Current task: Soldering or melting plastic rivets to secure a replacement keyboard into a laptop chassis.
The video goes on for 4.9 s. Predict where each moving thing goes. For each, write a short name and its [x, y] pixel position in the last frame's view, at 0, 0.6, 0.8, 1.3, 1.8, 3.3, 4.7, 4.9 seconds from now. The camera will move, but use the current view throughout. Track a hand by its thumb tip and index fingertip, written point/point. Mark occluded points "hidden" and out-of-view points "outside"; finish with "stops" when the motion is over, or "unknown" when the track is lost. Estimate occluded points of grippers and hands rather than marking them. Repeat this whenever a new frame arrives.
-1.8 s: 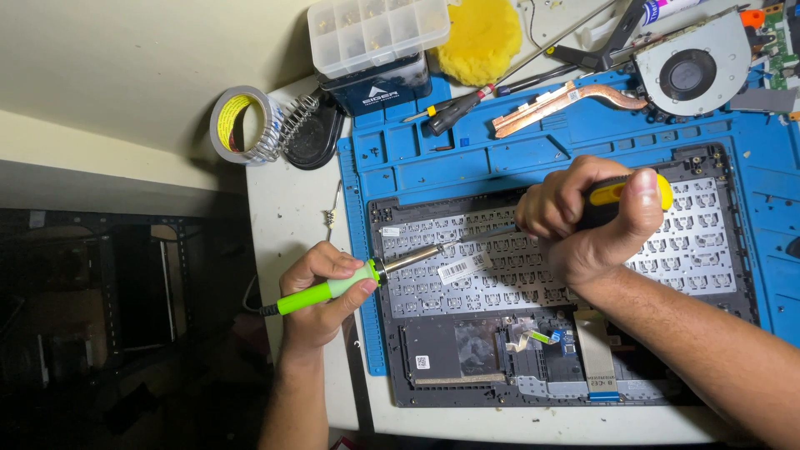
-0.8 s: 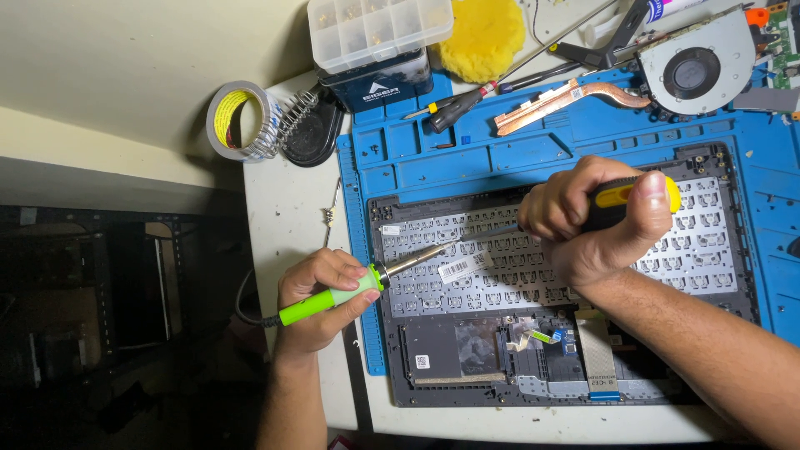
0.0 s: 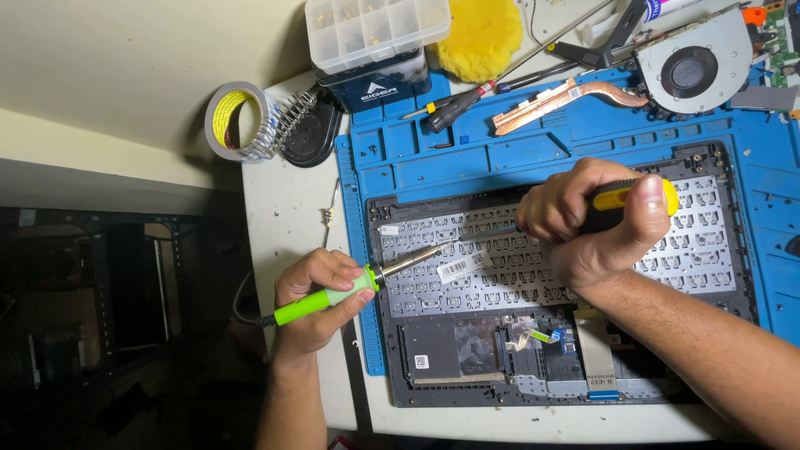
right hand: [651, 180]/[576, 220] [648, 182]/[574, 223] [643, 185]/[572, 223] [643, 177]/[572, 220] [644, 182]/[572, 223] [646, 181]/[573, 221] [636, 177]/[568, 222] [636, 169]/[569, 223]

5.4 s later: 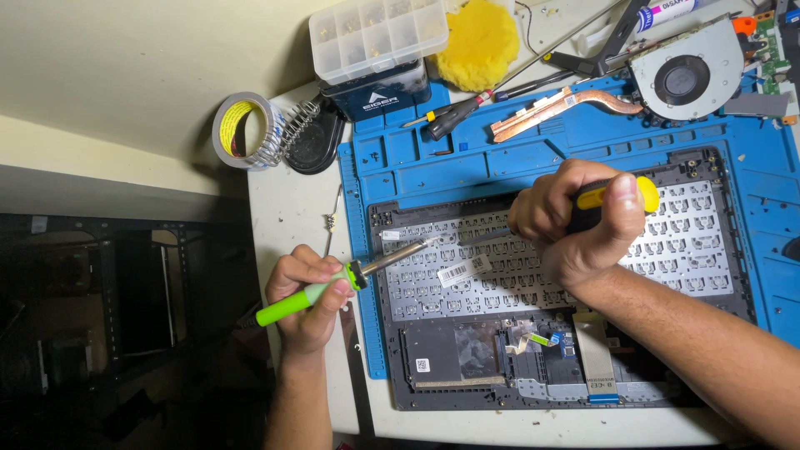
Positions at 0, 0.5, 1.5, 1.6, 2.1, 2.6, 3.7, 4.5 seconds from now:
green soldering iron: [345, 279] [289, 272] [295, 276] [295, 277] [297, 276] [299, 277] [346, 284] [338, 284]
yellow and black screwdriver: [584, 206] [582, 203] [584, 193] [583, 201] [585, 197] [588, 205] [576, 197] [564, 180]
left hand: [341, 281]/[324, 285] [274, 271]/[267, 285] [274, 277]/[268, 292] [274, 277]/[268, 292] [278, 277]/[267, 291] [280, 278]/[268, 293] [337, 277]/[322, 292] [328, 276]/[314, 293]
right hand: [626, 172]/[565, 222] [623, 171]/[568, 217] [625, 162]/[568, 211] [625, 169]/[567, 217] [629, 165]/[567, 215] [633, 178]/[567, 222] [618, 162]/[558, 213] [604, 132]/[551, 193]

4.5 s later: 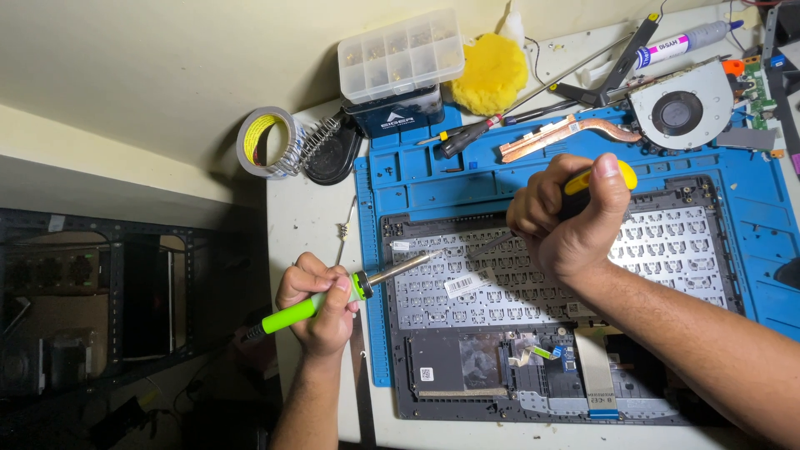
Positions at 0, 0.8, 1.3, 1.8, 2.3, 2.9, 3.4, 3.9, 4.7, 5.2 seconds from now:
green soldering iron: [352, 288] [363, 286] [386, 274] [393, 275] [409, 277] [379, 274] stops
yellow and black screwdriver: [570, 196] [534, 226] [553, 198] [552, 205] [550, 211] [562, 203] stops
left hand: [343, 280]/[328, 295] [356, 271]/[340, 291] [374, 258]/[361, 280] [380, 259]/[370, 283] [401, 265]/[390, 293] [366, 262]/[349, 282] [364, 262]/[345, 281] [363, 261]/[342, 279] stops
right hand: [607, 154]/[557, 208] [554, 202]/[521, 244] [580, 171]/[537, 217] [578, 176]/[536, 218] [573, 182]/[533, 226] [592, 168]/[547, 219] stops

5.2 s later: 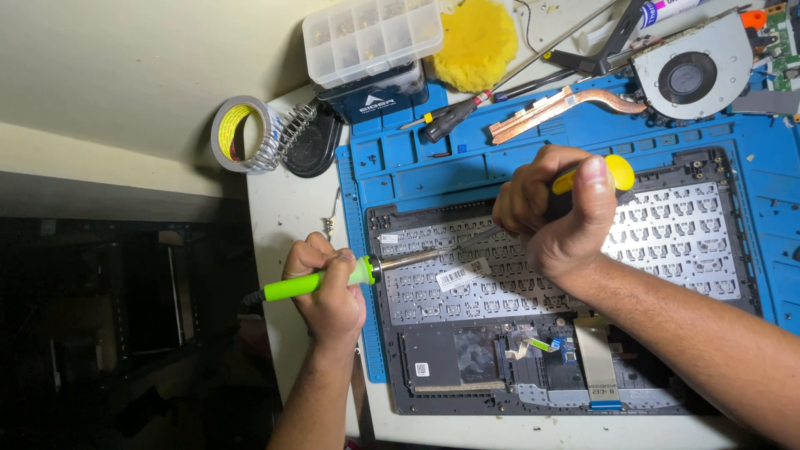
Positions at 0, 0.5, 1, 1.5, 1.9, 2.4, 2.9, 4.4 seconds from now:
green soldering iron: [360, 271] [361, 271] [359, 271] [357, 269] [357, 269] [361, 269] [301, 274] [299, 274]
left hand: [348, 257]/[320, 277] [349, 256]/[323, 276] [349, 256]/[322, 276] [345, 255]/[317, 276] [345, 256]/[317, 276] [348, 255]/[320, 275] [288, 262]/[264, 285] [281, 271]/[268, 286]

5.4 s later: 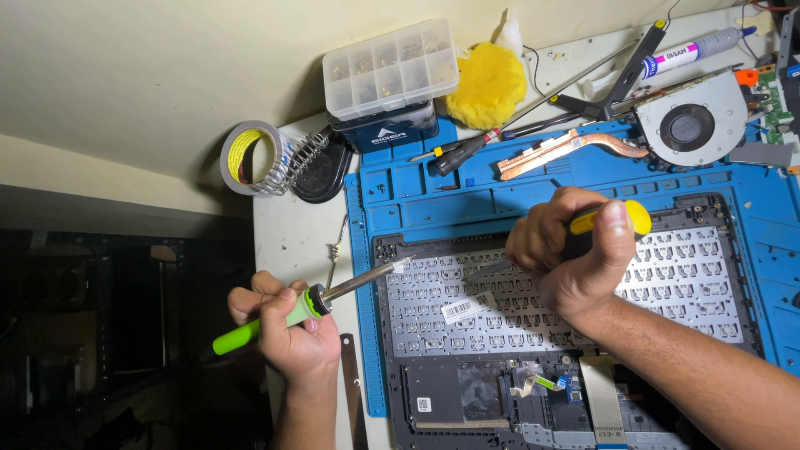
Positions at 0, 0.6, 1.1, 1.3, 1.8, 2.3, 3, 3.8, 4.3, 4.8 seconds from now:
green soldering iron: [305, 304] [306, 305] [308, 302] [312, 301] [323, 300] [325, 299] [330, 298] [376, 290] stops
yellow and black screwdriver: [576, 234] [582, 229] [619, 215] [610, 210] [608, 211] [610, 210] [608, 213] [602, 220] stops
left hand: [286, 302]/[271, 316] [286, 302]/[269, 317] [289, 300]/[274, 315] [295, 299]/[280, 315] [307, 294]/[290, 313] [309, 294]/[292, 313] [315, 293]/[296, 311] [361, 278]/[344, 299] stops
right hand: [612, 204]/[557, 247] [620, 201]/[563, 245] [687, 189]/[599, 227] [672, 183]/[592, 223] [664, 182]/[588, 224] [668, 184]/[591, 223] [663, 184]/[587, 226] [653, 195]/[583, 230] stops

